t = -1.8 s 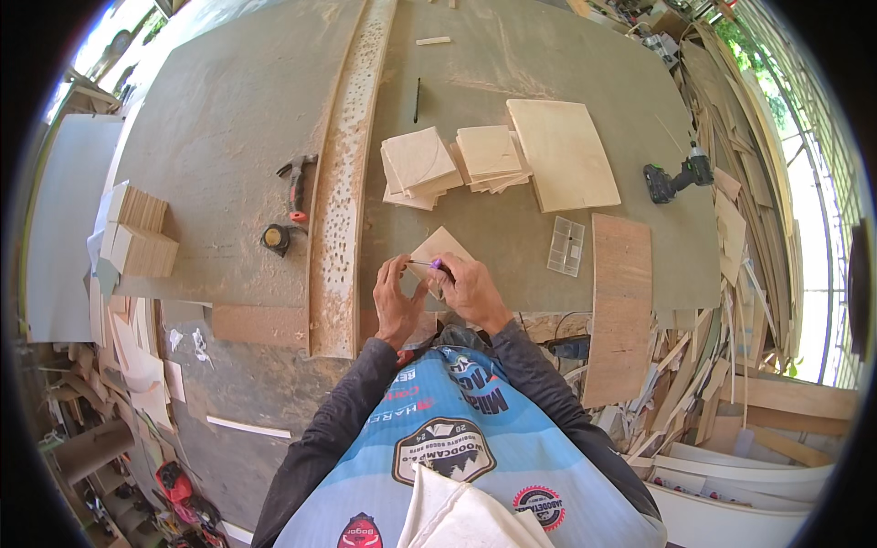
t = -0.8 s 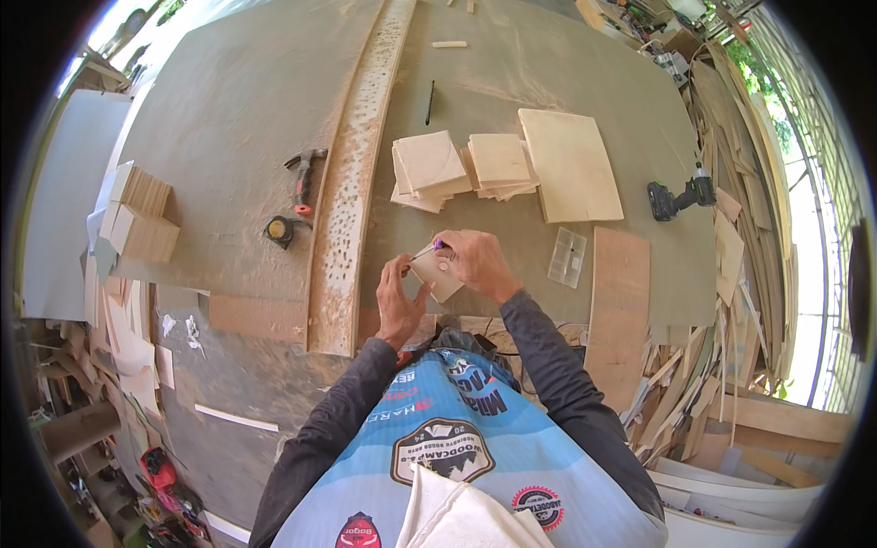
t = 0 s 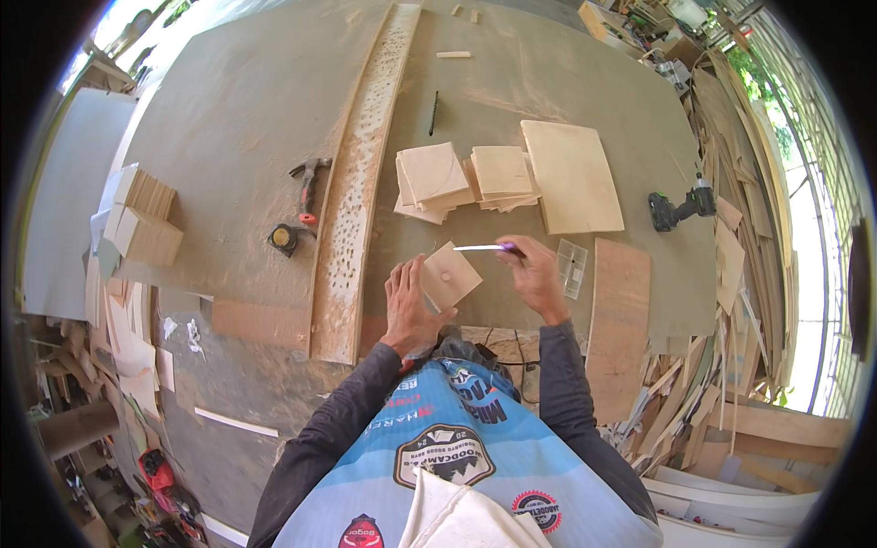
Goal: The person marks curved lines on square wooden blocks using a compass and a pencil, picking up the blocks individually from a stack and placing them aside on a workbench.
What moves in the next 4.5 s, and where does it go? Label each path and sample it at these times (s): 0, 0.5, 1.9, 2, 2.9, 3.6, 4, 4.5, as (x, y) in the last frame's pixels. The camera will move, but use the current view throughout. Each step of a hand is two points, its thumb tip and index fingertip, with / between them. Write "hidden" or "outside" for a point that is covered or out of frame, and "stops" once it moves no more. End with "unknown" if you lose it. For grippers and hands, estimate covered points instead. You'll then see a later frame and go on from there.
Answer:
purple compass with pencil: (503, 248) (545, 300) (435, 274) (435, 274) (439, 279) (437, 282) (439, 266) (427, 243)
square wooden block with a knot: (447, 275) (502, 177) (499, 170) stops
left hand: (448, 308)/(421, 257) (485, 212)/(466, 146) (424, 292)/(408, 264) stops
right hand: (499, 253)/(500, 244) (540, 303)/(544, 297) (437, 283)/(438, 270) (436, 284)/(437, 270) (435, 286)/(439, 279) (435, 288)/(438, 279) (441, 272)/(444, 264) (433, 244)/(432, 239)

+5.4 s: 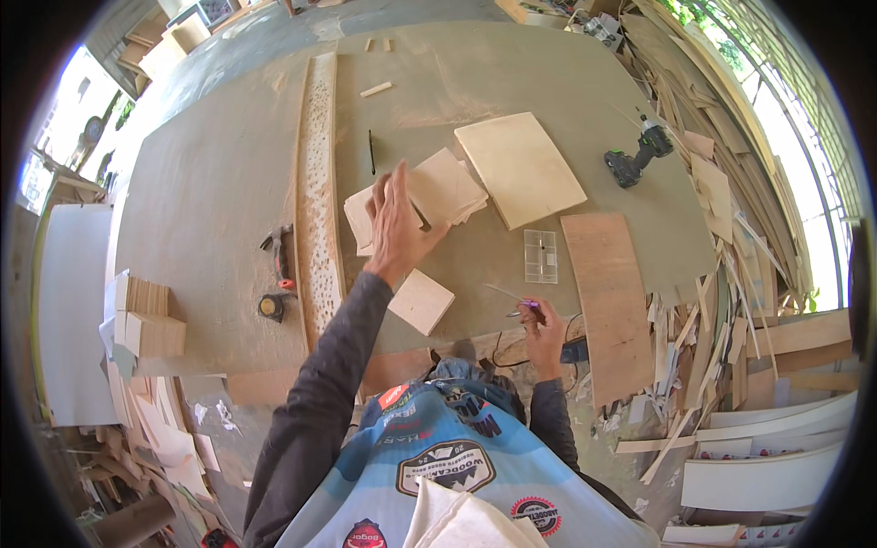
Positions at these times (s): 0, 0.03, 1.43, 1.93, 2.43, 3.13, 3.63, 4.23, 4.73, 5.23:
purple compass with pencil: (526, 303) (525, 303) (412, 304) (413, 301) (415, 305) (416, 305) (416, 305) (413, 289) (397, 275) (487, 277)
left hand: (442, 228)/(401, 169) (443, 223)/(403, 164) (411, 322)/(389, 299) (411, 320)/(391, 299) (411, 320)/(392, 299) (411, 321)/(392, 299) (412, 320)/(393, 299) (413, 321)/(392, 299) (414, 320)/(390, 298) (434, 329)/(396, 286)
right hand: (522, 307)/(525, 300) (520, 307)/(523, 300) (412, 313)/(412, 302) (410, 308)/(414, 303) (414, 311)/(415, 303) (414, 313)/(415, 304) (414, 313)/(413, 302) (415, 295)/(415, 289) (402, 274)/(396, 269) (483, 283)/(484, 275)

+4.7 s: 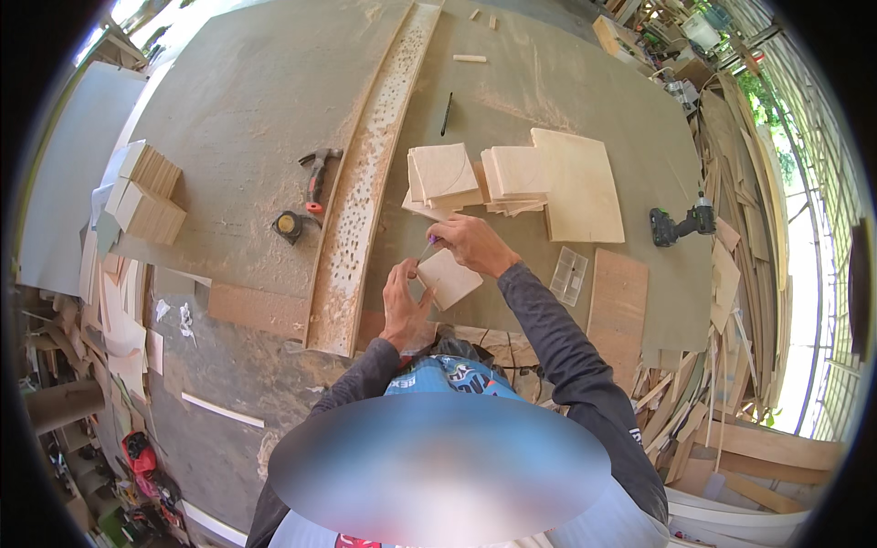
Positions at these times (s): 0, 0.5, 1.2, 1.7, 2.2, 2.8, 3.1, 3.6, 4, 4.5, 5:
purple compass with pencil: (432, 241) (520, 276) (523, 308) (457, 276) (438, 276) (438, 274) (438, 276) (439, 278) (438, 276) (432, 242) (514, 254)
plain square wooden block: (448, 275) (452, 274) (520, 168) stops
left hand: (429, 291)/(415, 261) (446, 306)/(426, 251) (475, 233)/(459, 175) (422, 291)/(409, 261) (423, 292)/(411, 261) (423, 290)/(414, 262) (424, 290)/(416, 262) (424, 290)/(416, 262) (425, 291)/(416, 262) (426, 291)/(413, 259) (445, 310)/(423, 254)
right hand: (439, 243)/(434, 235) (514, 281)/(517, 273) (515, 310)/(521, 304) (453, 283)/(457, 274) (438, 282)/(441, 275) (435, 279)/(440, 277) (438, 281)/(442, 276) (438, 284)/(441, 277) (438, 281)/(442, 276) (440, 245)/(438, 239) (507, 259)/(509, 253)

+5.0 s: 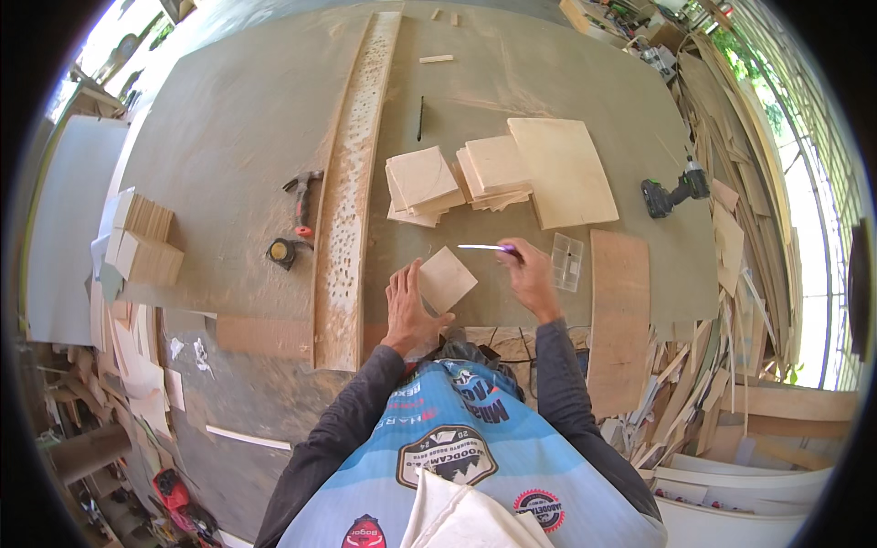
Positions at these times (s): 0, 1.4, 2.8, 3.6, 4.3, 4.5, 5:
purple compass with pencil: (504, 248) (461, 278) (433, 270) (436, 280) (434, 280) (438, 269) (427, 245)
plain square wooden block: (444, 279) (495, 158) stops
left hand: (446, 313)/(416, 261) (445, 312)/(408, 262) (427, 299)/(407, 263) unknown
right hand: (498, 255)/(500, 247) (457, 284)/(461, 276) (431, 277)/(434, 272) (432, 285)/(435, 278) (432, 285)/(436, 280) (436, 275)/(440, 269) (432, 246)/(428, 238)

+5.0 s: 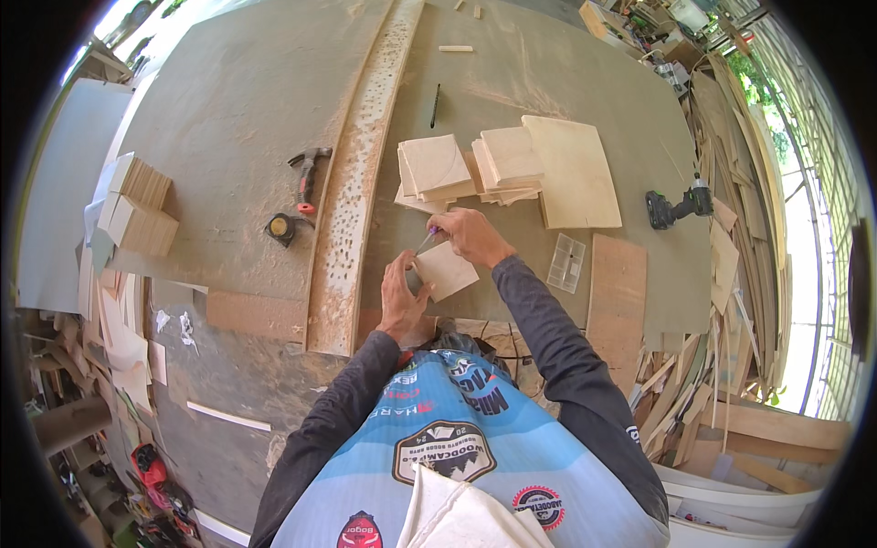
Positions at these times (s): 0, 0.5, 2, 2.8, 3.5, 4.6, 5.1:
purple compass with pencil: (432, 233) (513, 253) (439, 264) (431, 263) (434, 266) stops
plain square wooden block: (445, 270) (447, 268) (512, 147) stops
left hand: (429, 287)/(410, 252) (442, 301)/(423, 244) (423, 283)/(407, 252) stops
right hand: (437, 235)/(434, 226) (509, 260)/(511, 252) (440, 271)/(442, 261) (430, 268)/(435, 264) (432, 271)/(437, 268) stops

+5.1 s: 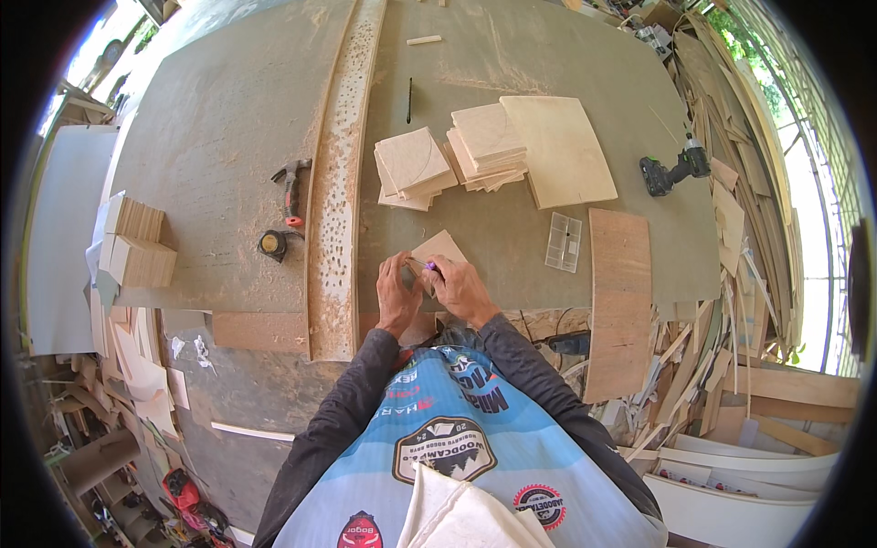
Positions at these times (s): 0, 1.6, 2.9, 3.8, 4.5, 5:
purple compass with pencil: (429, 266) (431, 262) (426, 236) (433, 248) (439, 255) (431, 269)
right hand: (424, 272)/(428, 263) (428, 267)/(431, 260) (434, 237)/(429, 231) (438, 254)/(433, 248) (443, 259)/(439, 250) (435, 273)/(434, 266)

